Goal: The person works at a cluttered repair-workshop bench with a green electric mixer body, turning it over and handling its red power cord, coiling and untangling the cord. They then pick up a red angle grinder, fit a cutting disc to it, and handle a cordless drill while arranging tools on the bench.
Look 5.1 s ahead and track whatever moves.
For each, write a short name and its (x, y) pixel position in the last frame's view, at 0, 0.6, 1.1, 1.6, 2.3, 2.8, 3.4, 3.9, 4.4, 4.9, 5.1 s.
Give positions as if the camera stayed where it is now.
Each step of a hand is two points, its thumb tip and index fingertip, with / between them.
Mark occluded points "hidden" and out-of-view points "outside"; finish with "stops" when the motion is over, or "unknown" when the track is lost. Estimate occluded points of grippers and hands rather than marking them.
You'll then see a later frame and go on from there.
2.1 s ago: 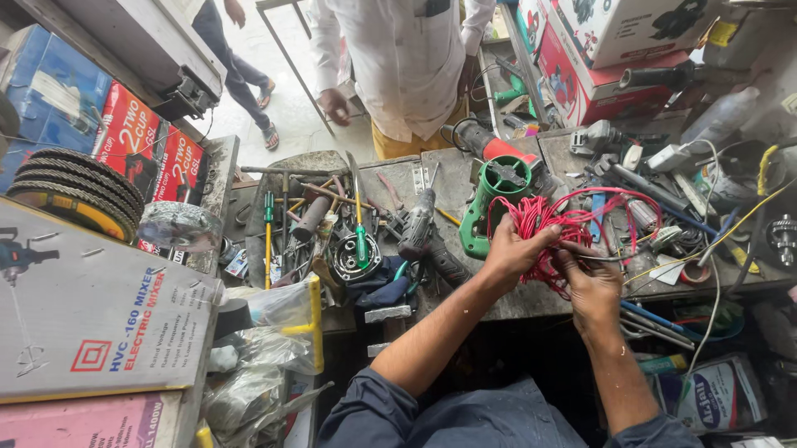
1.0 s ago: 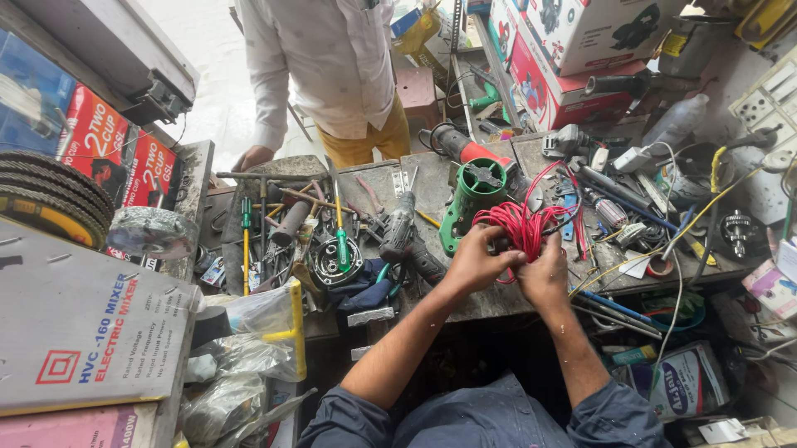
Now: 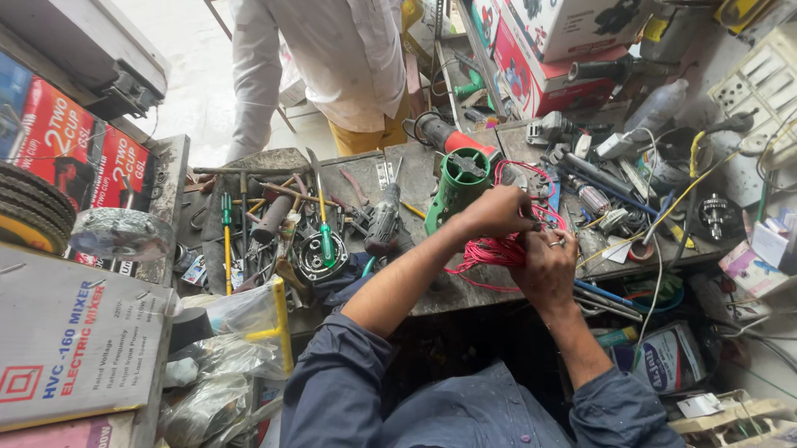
green electric mixer body: (458, 184) (458, 184) (458, 184) (458, 184) (460, 192) (461, 198) (535, 230) (598, 429) outside outside outside
bundled red power cord: (504, 249) (498, 244) (514, 232) (510, 223) (486, 225) (465, 224) (542, 251) outside outside outside outside
left hand: (528, 227)/(524, 216) (516, 231)/(488, 235) (506, 265)/(533, 213) (503, 257)/(525, 245) (430, 159)/(420, 155) (435, 194)/(452, 199) (494, 212)/(498, 225) (504, 263)/(490, 262) (434, 327)/(443, 282) (394, 319)/(405, 280) unknown
right hand: (509, 250)/(522, 239) (503, 258)/(507, 229) (512, 248)/(519, 216) (519, 238)/(514, 202) (501, 224)/(496, 214) (480, 208)/(461, 176) (568, 255)/(561, 211) outside/(648, 435) outside outside outside

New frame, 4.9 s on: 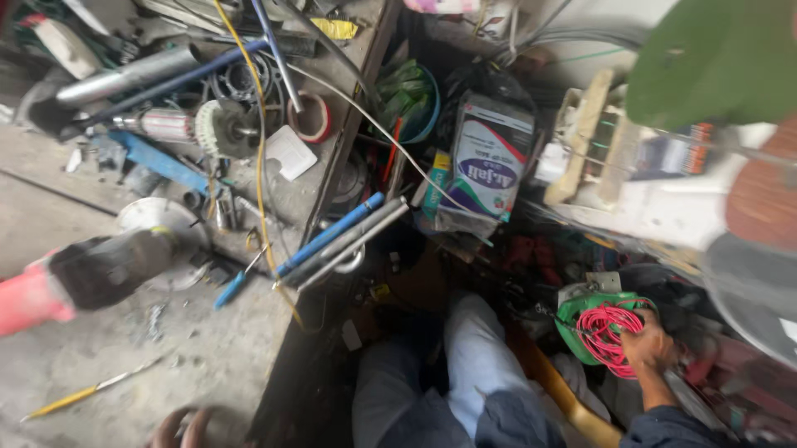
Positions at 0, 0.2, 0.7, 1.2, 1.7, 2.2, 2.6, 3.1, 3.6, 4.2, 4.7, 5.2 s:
green electric mixer body: (598, 314) (579, 295) (554, 278) hidden hidden hidden hidden hidden hidden hidden hidden hidden
bundled red power cord: (609, 336) (592, 311) (565, 266) hidden hidden hidden hidden hidden hidden hidden hidden hidden
red angle grinder: (44, 292) (44, 292) (44, 292) (44, 292) (69, 257) (106, 229) outside outside (122, 272) (102, 289) (43, 325) outside
gray cordless drill: outside outside outside outside outside outside outside outside outside outside (61, 440) outside
right hand: (616, 315)/(635, 301) (599, 290)/(614, 285) (558, 254)/(569, 247) (431, 290)/(437, 275) (335, 292)/(329, 275) (371, 223)/(362, 213) (258, 268)/(243, 252) (188, 365)/(177, 297) (226, 306)/(224, 285) (219, 300)/(222, 260) (171, 319)/(151, 302) outside

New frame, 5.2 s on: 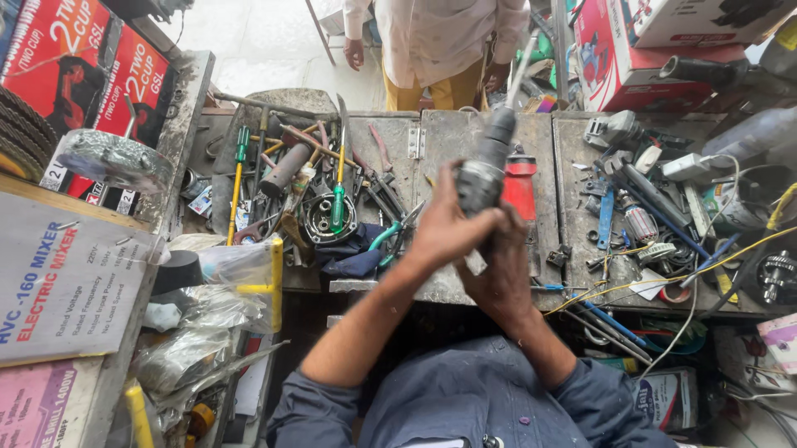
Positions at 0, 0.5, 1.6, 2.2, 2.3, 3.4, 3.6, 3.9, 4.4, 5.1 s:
gray cordless drill: (482, 180) (686, 272) (701, 304) (659, 250) (654, 254) (660, 235) (654, 240) (673, 253) (606, 248) (572, 236)
small blue screwdriver: (549, 287) (549, 287) (549, 287) (549, 287) (549, 287) (549, 287) (549, 287) (549, 287) (549, 287) (534, 277)
left hand: (499, 216)/(459, 157) (543, 240)/(498, 203) (540, 244)/(502, 210) (537, 245)/(500, 212) (535, 245)/(498, 211) (532, 249)/(505, 212) (526, 249)/(518, 225) (524, 245)/(518, 239) (454, 233)/(456, 227) (548, 300)/(544, 293)
right hand: (466, 253)/(499, 208) (648, 294)/(650, 278) (689, 346)/(698, 327) (656, 298)/(650, 270) (655, 298)/(648, 270) (660, 284)/(656, 270) (650, 289)/(640, 263) (664, 303)/(641, 263) (609, 290)/(618, 219) (586, 260)/(583, 212)

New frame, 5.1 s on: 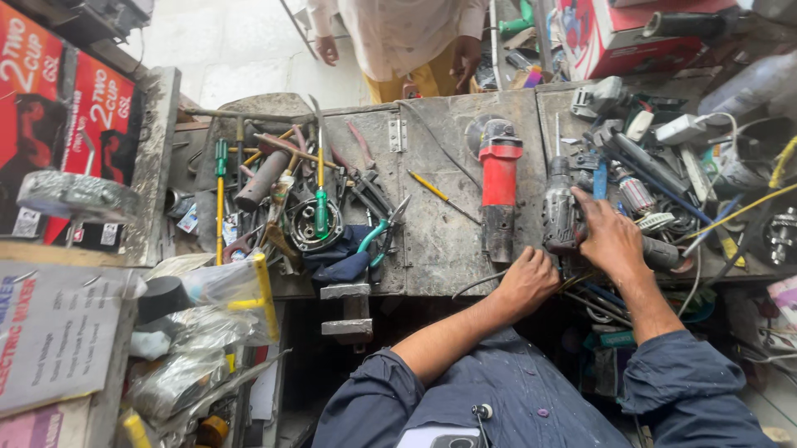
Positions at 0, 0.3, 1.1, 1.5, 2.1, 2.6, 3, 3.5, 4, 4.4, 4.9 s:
small blue screwdriver: (529, 260) (520, 256) (525, 247) (526, 232) (512, 241) (517, 234) (514, 240) (517, 232) (514, 235) hidden hidden
small black grinder cover: hidden hidden hidden hidden hidden hidden hidden hidden (507, 220) (505, 216) (466, 187)
left hand: (547, 280)/(542, 273) (500, 276)/(501, 268) (496, 236)/(503, 210) (503, 245)/(519, 202) (500, 245)/(517, 209) (500, 246)/(515, 207) (500, 245)/(516, 206) (500, 242)/(516, 204) (496, 235)/(515, 206) (503, 212)/(506, 201) (464, 186)/(454, 189)
right hand: (584, 236)/(575, 187) (582, 240)/(575, 191) (517, 242)/(523, 232) (521, 236)/(527, 230) (515, 239)/(516, 248) (515, 236)/(519, 248) (513, 237)/(511, 248) (516, 232)/(520, 244) (510, 235)/(510, 247) (518, 234)/(511, 246) (515, 248)/(508, 260)

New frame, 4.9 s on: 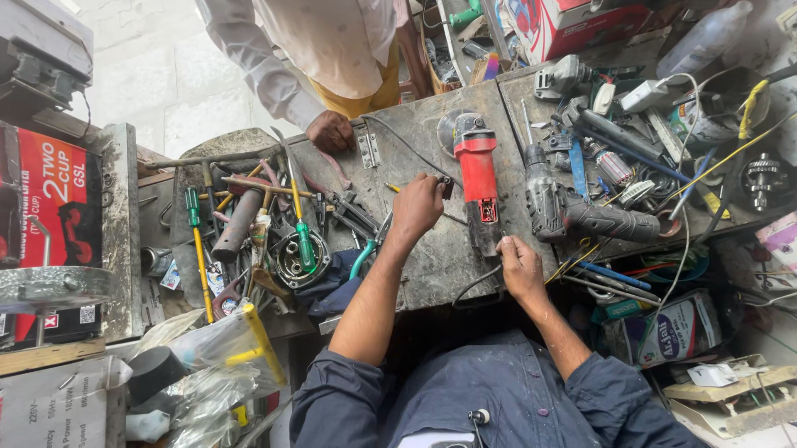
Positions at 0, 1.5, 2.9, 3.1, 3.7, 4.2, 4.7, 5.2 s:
small blue screwdriver: hidden hidden hidden hidden hidden hidden (515, 237) (499, 256)
small black grinder cover: (445, 188) (428, 230) stops
left hand: (442, 187)/(433, 191) (459, 198)/(444, 190) (460, 196)/(445, 187) (458, 195)/(444, 186) (475, 182)/(460, 177) (488, 174)/(485, 171) (493, 183)/(452, 172) (485, 186)/(447, 164)
right hand: (505, 239)/(500, 251) (493, 210)/(504, 214) (507, 208)/(510, 210) (517, 209)/(516, 213) (484, 228)/(505, 218) (510, 227)/(487, 224) (521, 245)/(513, 225) (493, 254)/(498, 242)

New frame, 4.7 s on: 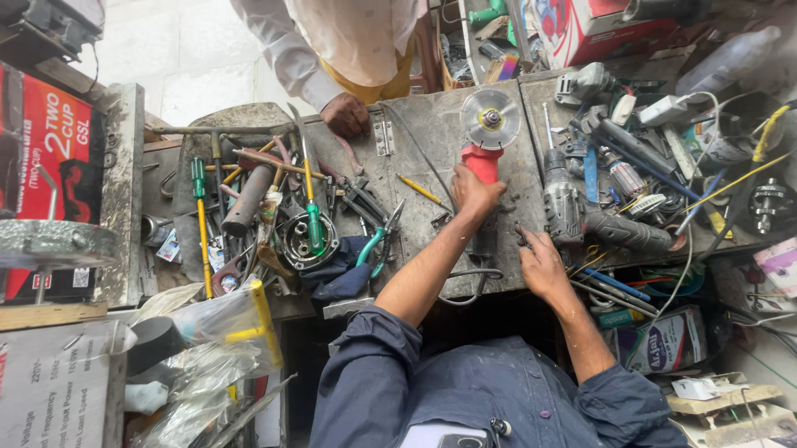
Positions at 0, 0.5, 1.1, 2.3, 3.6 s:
gray cordless drill: (564, 208) (564, 208) (563, 205) (649, 232) (608, 178)
small blue screwdriver: (522, 239) (505, 257) stops
left hand: (502, 184)/(462, 169) (495, 187)/(458, 161) (493, 241)/(462, 186) (503, 226)/(471, 189) (502, 227)/(482, 200)
right hand: (526, 248)/(519, 227) (498, 254)/(503, 243) (591, 241)/(586, 188) (627, 277)/(628, 246) (594, 229)/(588, 202)

